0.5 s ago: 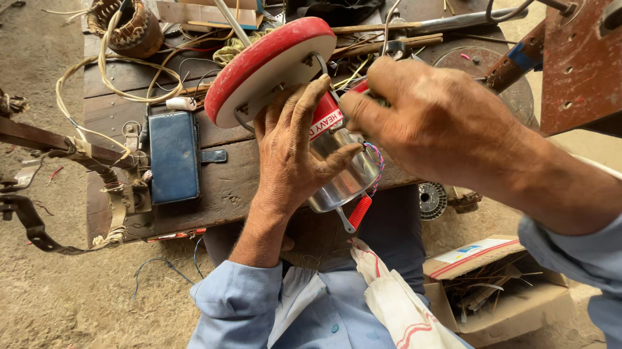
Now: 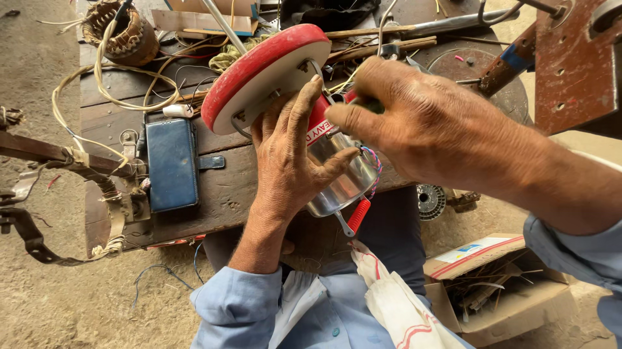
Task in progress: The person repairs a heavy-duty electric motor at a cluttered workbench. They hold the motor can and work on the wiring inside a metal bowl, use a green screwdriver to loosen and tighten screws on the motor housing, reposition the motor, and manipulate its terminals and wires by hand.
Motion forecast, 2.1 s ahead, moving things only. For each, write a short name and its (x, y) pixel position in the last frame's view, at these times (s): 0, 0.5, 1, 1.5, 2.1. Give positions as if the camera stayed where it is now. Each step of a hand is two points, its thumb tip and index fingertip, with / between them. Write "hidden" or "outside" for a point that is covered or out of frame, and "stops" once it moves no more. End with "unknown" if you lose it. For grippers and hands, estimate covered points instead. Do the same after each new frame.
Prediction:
green screwdriver: (367, 104) (370, 110) (357, 124) (354, 125) (352, 127)
left hand: (359, 153)/(314, 80) (360, 154)/(315, 78) (359, 152)/(314, 75) (348, 151)/(313, 67) (351, 147)/(299, 73)
right hand: (361, 128)/(343, 99) (369, 137)/(335, 107) (371, 129)/(379, 111) (369, 126)/(387, 122) (356, 130)/(372, 109)

